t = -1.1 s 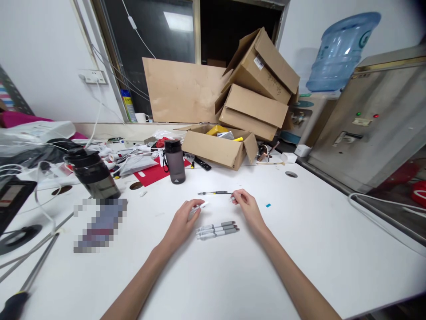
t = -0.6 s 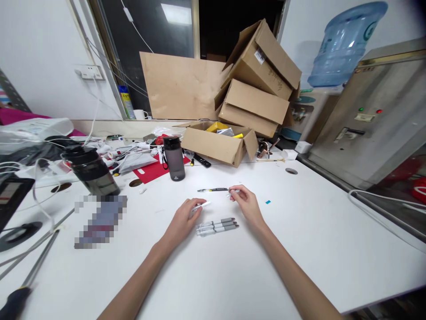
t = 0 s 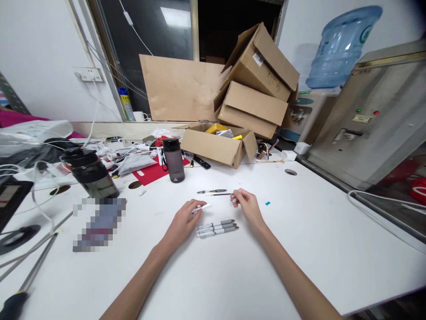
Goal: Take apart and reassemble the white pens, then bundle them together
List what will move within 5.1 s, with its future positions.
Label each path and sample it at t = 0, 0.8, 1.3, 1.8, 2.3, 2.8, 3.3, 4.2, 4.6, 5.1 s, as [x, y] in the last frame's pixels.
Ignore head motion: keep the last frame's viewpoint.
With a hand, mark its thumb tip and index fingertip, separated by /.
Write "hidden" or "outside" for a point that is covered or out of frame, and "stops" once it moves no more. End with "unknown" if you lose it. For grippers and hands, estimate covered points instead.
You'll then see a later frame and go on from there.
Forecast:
white pen with grey grip: [200, 208] [200, 208] [195, 204] [192, 205] [198, 205] [197, 205] [195, 204] [205, 207] [208, 210] [209, 209]
left hand: [201, 210]/[208, 207] [202, 209]/[209, 206] [197, 204]/[201, 201] [195, 203]/[200, 201] [201, 205]/[206, 203] [200, 205]/[204, 202] [198, 203]/[203, 202] [202, 207]/[208, 205] stops
right hand: [234, 189]/[233, 199] [234, 190]/[232, 202] [232, 193]/[231, 193] [232, 193]/[232, 193] [225, 198]/[224, 199] [229, 193]/[222, 201] [229, 195]/[228, 194] [221, 204]/[218, 202] stops

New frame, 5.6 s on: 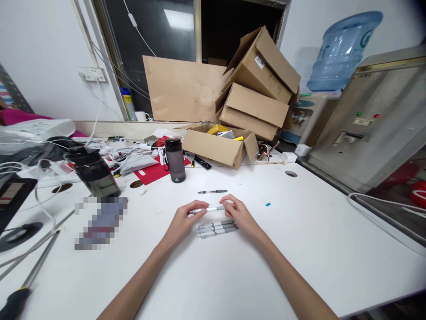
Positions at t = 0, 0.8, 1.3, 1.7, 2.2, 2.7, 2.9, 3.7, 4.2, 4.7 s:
white pen with grey grip: [211, 209] [210, 210] [199, 216] [204, 229] [241, 202] stops
left hand: [206, 210]/[209, 208] [206, 210]/[208, 209] [200, 199]/[204, 202] [214, 212]/[215, 221] [198, 206]/[202, 208] [200, 211]/[205, 213] stops
right hand: [224, 203]/[221, 205] [223, 205]/[218, 208] [221, 203]/[216, 206] [216, 207]/[213, 209] [253, 182]/[250, 187] [256, 185]/[254, 186] [256, 184]/[254, 185] [256, 185]/[252, 183] stops

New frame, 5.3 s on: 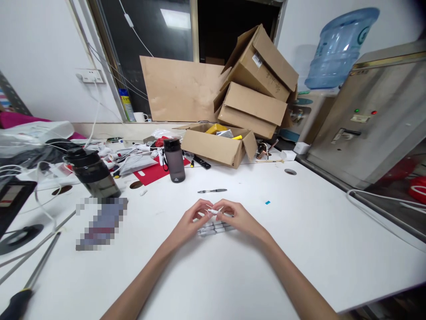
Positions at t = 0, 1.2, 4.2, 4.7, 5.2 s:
left hand: [212, 213]/[214, 208] [202, 211]/[203, 214] unknown
right hand: [217, 215]/[213, 212] [228, 208]/[226, 210] [230, 207]/[227, 214] [229, 206]/[228, 215] [229, 206]/[225, 213]

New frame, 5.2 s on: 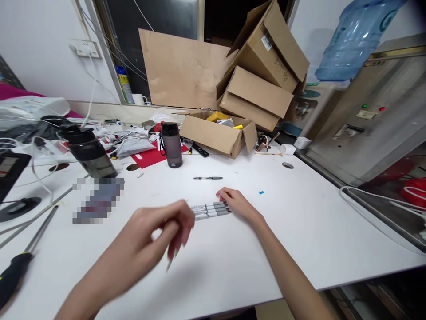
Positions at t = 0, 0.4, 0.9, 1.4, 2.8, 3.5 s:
clear pen with dark grip: [208, 178] [208, 178] [209, 178] [209, 178] [203, 188] [204, 190]
left hand: [180, 215]/[183, 232] [187, 184]/[188, 176] [196, 180]/[194, 173] [195, 178]/[194, 172] [199, 189]/[202, 187] [194, 190]/[196, 197]
right hand: [222, 192]/[218, 199] [230, 184]/[225, 183] [225, 183]/[222, 175] [224, 180]/[223, 174] [216, 186]/[213, 194] [216, 186]/[215, 197]

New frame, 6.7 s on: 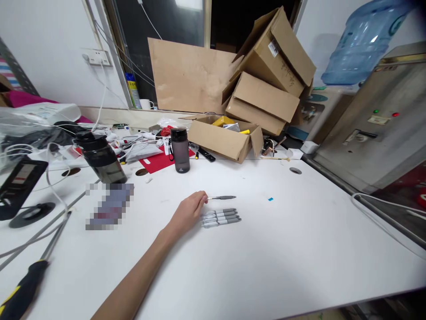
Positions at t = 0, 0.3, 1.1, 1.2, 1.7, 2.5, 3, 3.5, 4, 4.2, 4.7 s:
clear pen with dark grip: [220, 197] [221, 199] [215, 198] [216, 198] [215, 197] [214, 195] [203, 197] [203, 198] [202, 198] [202, 199] [198, 192]
black ink refill: hidden hidden hidden hidden hidden hidden [215, 193] [216, 193] [214, 196] [214, 197] [230, 182]
dark pen grip section: hidden hidden hidden hidden hidden hidden [236, 187] [238, 187] [227, 199] [226, 202] [239, 191]
left hand: [204, 197]/[206, 206] [205, 198]/[208, 207] [203, 196]/[204, 207] [203, 196]/[204, 207] [204, 196]/[204, 207] [204, 196]/[203, 208] [201, 194]/[200, 207] [201, 194]/[199, 207] [202, 195]/[199, 207] [203, 196]/[200, 208] [194, 192]/[193, 203]

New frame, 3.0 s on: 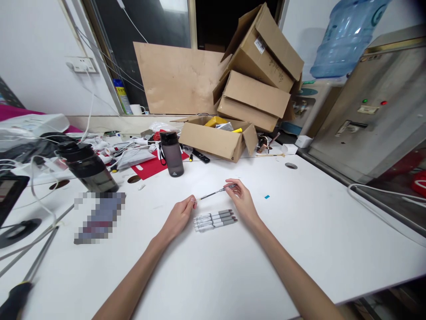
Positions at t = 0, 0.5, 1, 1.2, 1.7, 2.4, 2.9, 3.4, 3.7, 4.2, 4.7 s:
black ink refill: [209, 196] [210, 195] [208, 199] [208, 200] [224, 183] [225, 184] [225, 184] [224, 182] [226, 181] [229, 183] [229, 185]
dark pen grip section: [230, 188] [233, 187] [221, 201] [220, 204] [234, 191] [238, 188] [238, 187] [238, 187] [237, 189] [242, 192] [243, 193]
right hand: [228, 188]/[226, 182] [231, 186]/[230, 184] [222, 194]/[220, 202] [222, 194]/[221, 204] [235, 184]/[233, 190] [237, 184]/[234, 184] [237, 184]/[234, 184] [237, 184]/[234, 184] [238, 181]/[236, 186] [243, 179]/[240, 191] [243, 179]/[240, 192]

